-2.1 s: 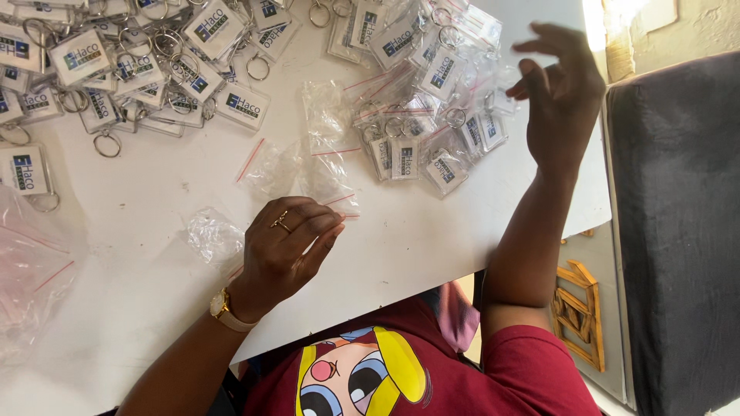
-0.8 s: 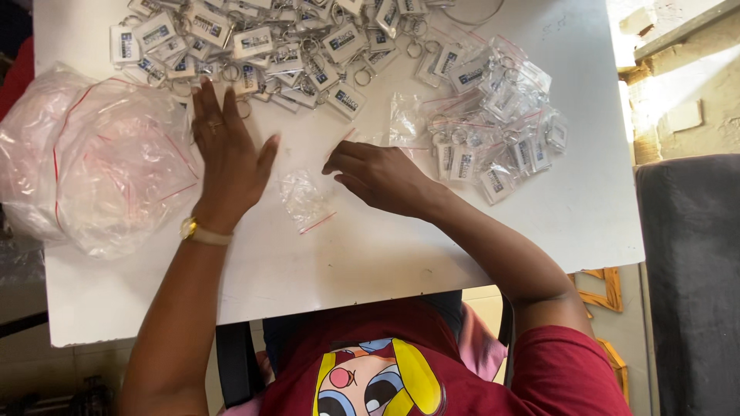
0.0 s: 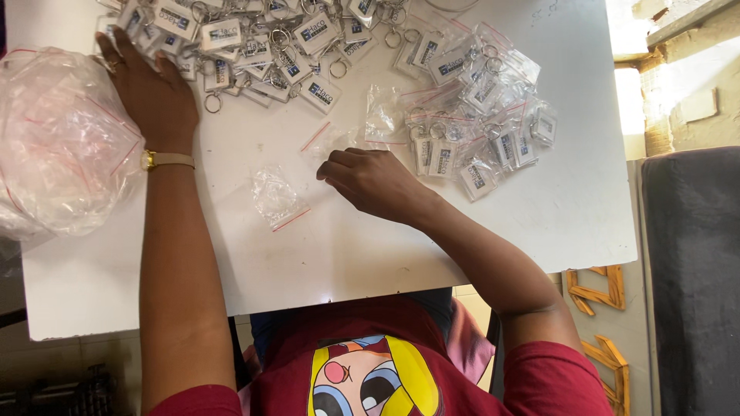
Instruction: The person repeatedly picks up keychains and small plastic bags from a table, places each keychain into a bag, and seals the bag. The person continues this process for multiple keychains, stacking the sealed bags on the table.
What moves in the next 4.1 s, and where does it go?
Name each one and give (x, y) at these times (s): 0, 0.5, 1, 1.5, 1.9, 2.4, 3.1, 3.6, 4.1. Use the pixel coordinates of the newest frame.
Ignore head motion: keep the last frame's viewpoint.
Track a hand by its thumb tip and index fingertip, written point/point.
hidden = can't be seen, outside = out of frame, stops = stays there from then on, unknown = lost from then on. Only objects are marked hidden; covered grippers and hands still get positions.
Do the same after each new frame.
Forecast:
stack of acrylic keychains: hidden hidden hidden hidden hidden hidden (228, 117) (262, 120) (318, 165)
acrylic logo keychain: hidden (158, 150) (256, 172) (255, 174) (255, 174) (255, 174) (255, 174) (255, 174) hidden
acrylic logo keychain: hidden hidden (218, 135) (249, 166) stops
left hand: (155, 54)/(114, 27) (250, 116)/(197, 83) (240, 155)/(180, 125) (190, 80)/(133, 62) (227, 116)/(197, 88) (267, 131)/(211, 87) (242, 125)/(224, 82) (280, 127)/(290, 119) (325, 175)/(351, 164)
right hand: (330, 178)/(324, 178) (330, 179)/(324, 179) (331, 177)/(329, 177) (334, 178)/(327, 177) (334, 178)/(327, 177) (333, 179)/(327, 177) (335, 179)/(326, 178) (327, 159)/(323, 147) (341, 144)/(345, 145)

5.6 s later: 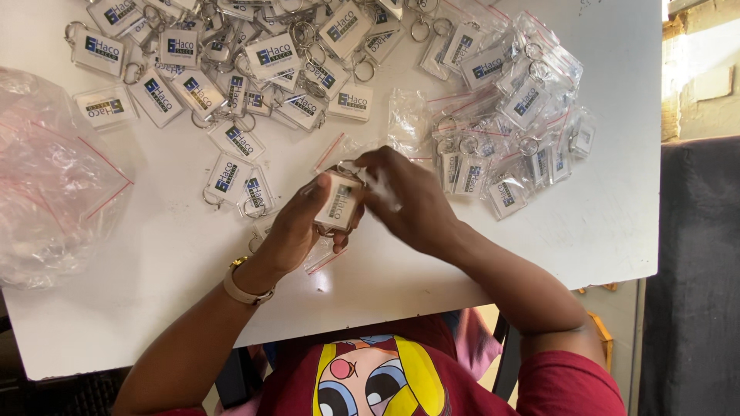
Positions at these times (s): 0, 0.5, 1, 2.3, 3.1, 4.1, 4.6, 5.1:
stack of acrylic keychains: (340, 202) (328, 195) (302, 189) (319, 201) (331, 221) (362, 203) (378, 203) (393, 200)
left hand: (323, 175)/(364, 184) (310, 160)/(358, 167) (274, 164)/(331, 158) (291, 175)/(347, 173) (315, 166)/(360, 186) (329, 211)/(342, 175) (331, 211)/(324, 155) (172, 113)/(99, 73)
right hand: (352, 196)/(353, 160) (346, 220)/(350, 192) (313, 281)/(275, 265) (313, 286)/(279, 259) (361, 214)/(343, 210) (339, 224)/(344, 183) (386, 188)/(360, 181) (402, 180)/(368, 183)

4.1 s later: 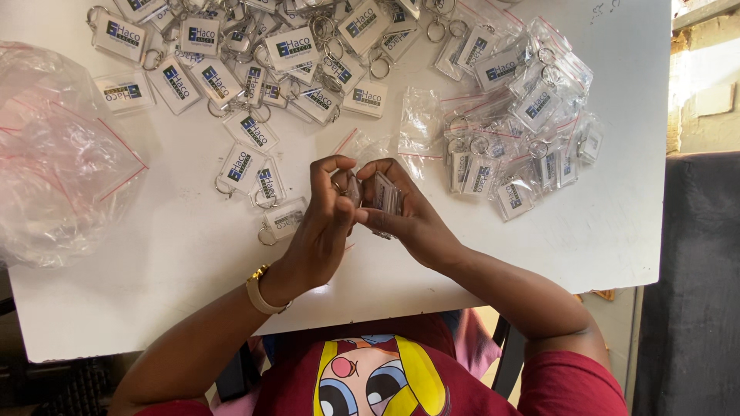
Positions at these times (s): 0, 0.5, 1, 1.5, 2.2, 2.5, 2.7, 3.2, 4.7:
stack of acrylic keychains: (376, 196) (391, 197) (409, 193) (398, 207) (398, 203) (396, 205) (395, 206) (398, 202) (423, 180)
acrylic logo keychain: (123, 91) (123, 91) hidden hidden hidden hidden hidden (163, 116) (327, 179)
acrylic logo keychain: (175, 84) (175, 84) (175, 84) (189, 102) (181, 83) (184, 87) (175, 88) (170, 92) (423, 177)
left hand: (345, 201)/(357, 169) (346, 202)/(340, 147) (189, 100)/(122, 58) (217, 100)/(158, 60) (208, 106)/(161, 56) (204, 109)/(172, 60) (184, 110)/(170, 63) (173, 83)/(165, 93) (323, 155)/(321, 150)
right hand: (352, 216)/(357, 177) (401, 183)/(373, 175) (418, 174)/(384, 176) (370, 200)/(375, 196) (373, 192)/(374, 190) (369, 194)/(372, 192) (369, 195)/(372, 193) (371, 192)/(374, 190) (419, 167)/(403, 145)

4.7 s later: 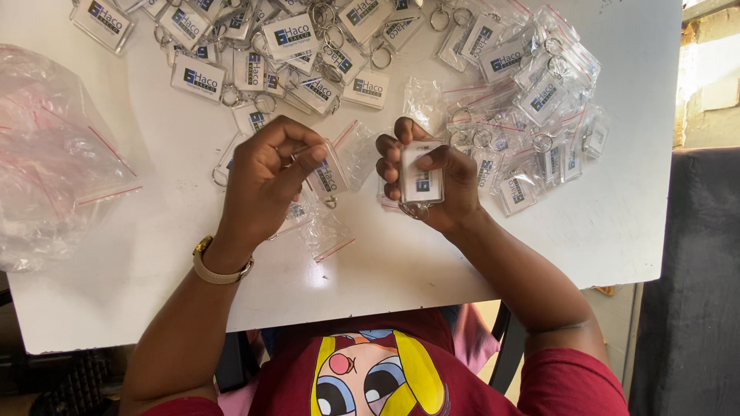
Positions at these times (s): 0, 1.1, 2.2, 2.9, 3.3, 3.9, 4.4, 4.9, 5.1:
stack of acrylic keychains: (422, 176) (416, 187) (406, 187) (401, 189) (402, 197) (408, 194) (407, 207) (418, 218) (413, 211)
acrylic logo keychain: (324, 173) (383, 147) (393, 144) (392, 144) (384, 156) (368, 174) (366, 179) (378, 207) (372, 193)
small clear zip bag: (325, 232) hidden (368, 172) (348, 165) (349, 176) (334, 167) (356, 168) (371, 202) (367, 190)
left hand: (321, 149)/(318, 144) (323, 174)/(313, 171) (376, 184)/(359, 165) (334, 154)/(330, 159) (343, 166)/(325, 189) (331, 158)/(321, 176) (345, 171)/(357, 167) (371, 225)/(386, 204) (359, 216)/(377, 198)
right hand: (418, 162)/(402, 139) (387, 164)/(394, 154) (377, 167)/(388, 156) (375, 169)/(384, 151) (375, 181)/(383, 166) (367, 196)/(383, 191) (375, 189)/(379, 194) (387, 197)/(381, 208) (392, 181)/(368, 195)

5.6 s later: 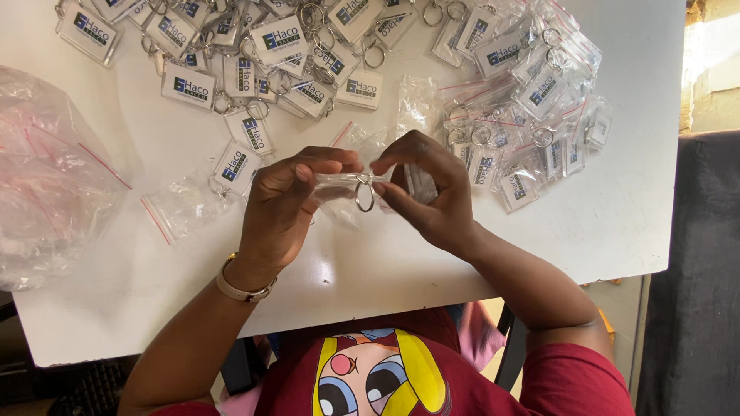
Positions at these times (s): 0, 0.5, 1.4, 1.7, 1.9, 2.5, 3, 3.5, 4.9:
stack of acrylic keychains: (420, 185) (422, 201) (423, 194) (413, 211) (419, 203) (417, 196) (413, 201) (415, 197) (412, 215)
acrylic logo keychain: (341, 185) (346, 187) (362, 212) (350, 211) (352, 196) (354, 191) (338, 219) (356, 226) (344, 204)
small clear zip bag: (345, 199) (358, 192) (368, 214) (357, 211) (358, 198) (360, 193) (342, 223) (357, 236) (344, 206)
left hand: (305, 163)/(341, 166) (328, 180)/(353, 168) (349, 208)/(353, 200) (352, 192)/(346, 193) (348, 196)/(327, 188) (348, 190)/(349, 184) (332, 185)/(326, 186) (363, 217)/(355, 179) (344, 186)/(346, 181)
right hand: (369, 184)/(375, 164) (374, 191)/(380, 192) (376, 195)/(383, 193) (366, 199)/(370, 198) (370, 194)/(375, 194) (377, 193)/(378, 197) (368, 198)/(372, 198) (369, 196)/(374, 195) (378, 193)/(389, 200)

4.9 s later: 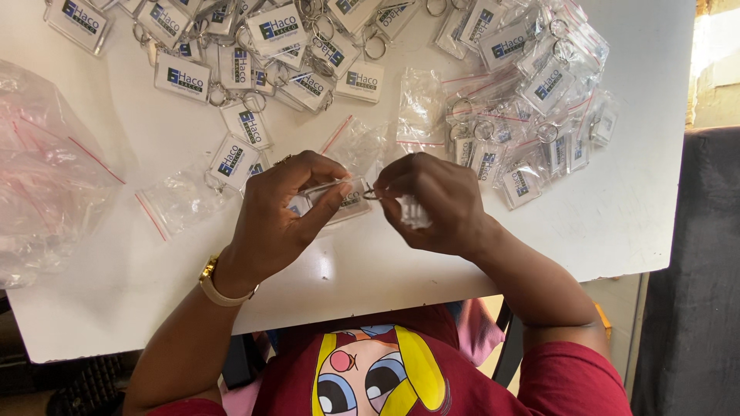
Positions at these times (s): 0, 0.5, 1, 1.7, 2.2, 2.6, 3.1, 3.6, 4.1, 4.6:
stack of acrylic keychains: (414, 213) (420, 192) (418, 202) (432, 195) (429, 201) (438, 211) (438, 203) (437, 206) (430, 208) (435, 201)
acrylic logo keychain: (345, 201) (343, 205) (342, 212) (360, 194) (364, 198) (365, 195) (369, 194) (374, 206) (367, 201) (369, 201)
small clear zip bag: (345, 203) (343, 208) (345, 214) (361, 195) (364, 200) (367, 197) (370, 195) (377, 206) (369, 202) (372, 202)
left hand: (345, 183)/(346, 178) (345, 186)/(347, 178) (346, 192)/(347, 187) (343, 181)/(341, 180) (348, 194)/(347, 193) (329, 188)/(333, 185) (347, 196)/(358, 189) (362, 217)/(374, 207) (358, 205)/(358, 207) (357, 206)/(365, 207)
right hand: (379, 190)/(390, 197) (368, 208)/(369, 187) (362, 223)/(376, 214) (386, 195)/(395, 209) (370, 207)/(379, 194) (381, 206)/(385, 201) (382, 196)/(382, 187) (385, 199)/(389, 198) stops

